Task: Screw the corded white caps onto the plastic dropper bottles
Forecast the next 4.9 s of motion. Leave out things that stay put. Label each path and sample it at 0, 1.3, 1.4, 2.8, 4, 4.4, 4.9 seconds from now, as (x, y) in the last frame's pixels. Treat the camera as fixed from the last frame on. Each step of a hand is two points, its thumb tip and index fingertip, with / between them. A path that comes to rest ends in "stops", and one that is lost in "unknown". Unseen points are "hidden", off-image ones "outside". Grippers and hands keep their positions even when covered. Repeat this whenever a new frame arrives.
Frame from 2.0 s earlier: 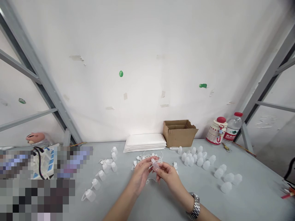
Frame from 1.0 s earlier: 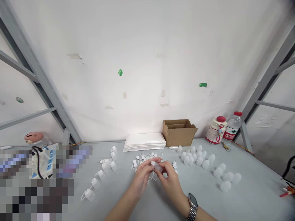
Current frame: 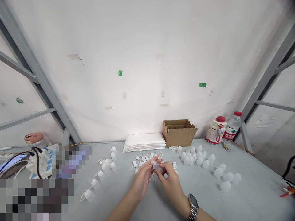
translucent plastic dropper bottle: (157, 167) (154, 169) (154, 169) (156, 169) (155, 170) stops
left hand: (153, 164)/(158, 155) (151, 163)/(157, 157) (151, 163)/(158, 157) (151, 163)/(158, 160) (151, 165)/(159, 159) (151, 164)/(159, 161) (151, 166)/(159, 162)
right hand: (157, 168)/(157, 169) (152, 173)/(152, 173) (153, 174)/(152, 173) (158, 171)/(156, 173) (157, 173)/(155, 173) (157, 173)/(155, 174) (155, 175)/(155, 178)

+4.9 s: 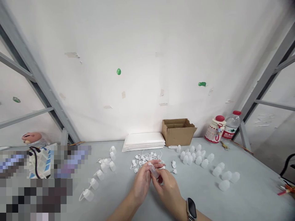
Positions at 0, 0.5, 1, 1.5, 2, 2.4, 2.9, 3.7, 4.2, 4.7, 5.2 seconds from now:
translucent plastic dropper bottle: (154, 172) (154, 169) (155, 167) (156, 169) (164, 156) (162, 158) (153, 164) (153, 167) (155, 163) stops
white corded cap: hidden hidden hidden hidden hidden (147, 166) (146, 156) (149, 161) stops
left hand: (151, 165)/(159, 161) (149, 164)/(158, 159) (150, 164)/(158, 159) (154, 163)/(156, 163) (149, 165)/(147, 163) (148, 168)/(148, 167) (146, 154)/(146, 151) (149, 158)/(150, 157) stops
right hand: (155, 174)/(154, 178) (151, 171)/(154, 176) (155, 170)/(156, 176) (156, 173)/(155, 171) (162, 159)/(163, 162) (160, 160)/(161, 163) (153, 167)/(151, 169) (152, 169)/(153, 173) (157, 163)/(156, 167) (159, 160)/(156, 171) (157, 163)/(156, 169)

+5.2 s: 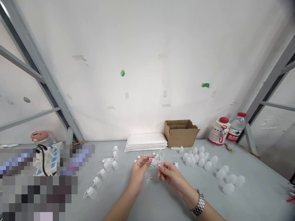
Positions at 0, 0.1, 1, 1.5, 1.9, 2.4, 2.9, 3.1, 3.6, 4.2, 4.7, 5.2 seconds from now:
right hand: (160, 164)/(158, 170) (161, 161)/(158, 172) (162, 159)/(158, 174) (155, 169)/(157, 167) (157, 168)/(158, 167) (161, 162)/(158, 170) (157, 167)/(158, 164) (157, 167)/(158, 164) (161, 160)/(160, 169) (160, 162)/(156, 168) (156, 168)/(157, 170) (155, 168)/(157, 168)

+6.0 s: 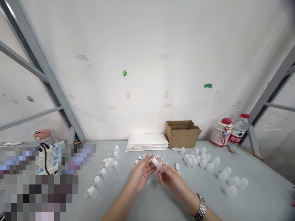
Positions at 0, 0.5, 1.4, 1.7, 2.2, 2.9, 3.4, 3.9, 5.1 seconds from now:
translucent plastic dropper bottle: (159, 166) (158, 166) (158, 165) (158, 165) (159, 164) (153, 169) (127, 149) (120, 153) (120, 154)
white corded cap: (154, 161) (153, 163) (154, 162) (153, 163) (155, 160) (152, 164) (127, 146) (119, 150) (120, 150)
left hand: (148, 154)/(153, 155) (145, 152)/(148, 154) (149, 155)/(155, 159) (150, 156)/(155, 160) (148, 153)/(155, 156) (148, 155)/(151, 155) (154, 180)/(160, 172) (154, 180)/(160, 169) (151, 167)/(153, 162)
right hand: (162, 163)/(158, 173) (162, 162)/(158, 174) (162, 163)/(161, 174) (161, 164)/(162, 175) (163, 161)/(160, 172) (154, 171)/(154, 174) (128, 153)/(128, 151) (124, 156)/(122, 153) (190, 162)/(189, 164)

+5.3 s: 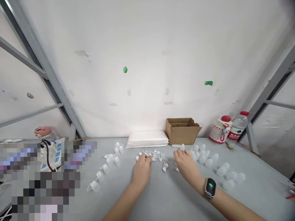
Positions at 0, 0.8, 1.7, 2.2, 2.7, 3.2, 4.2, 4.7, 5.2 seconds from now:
translucent plastic dropper bottle: (177, 157) hidden (158, 170) (162, 162) (156, 163) stops
white corded cap: hidden hidden (147, 171) (150, 158) (152, 157) (154, 157) stops
right hand: (180, 155)/(176, 160) (149, 162)/(147, 165) (157, 170)/(157, 170) (160, 160)/(158, 160) (154, 167)/(154, 169) (155, 167)/(155, 167) (156, 166)/(159, 169) (155, 165)/(156, 166) (156, 165)/(159, 166)

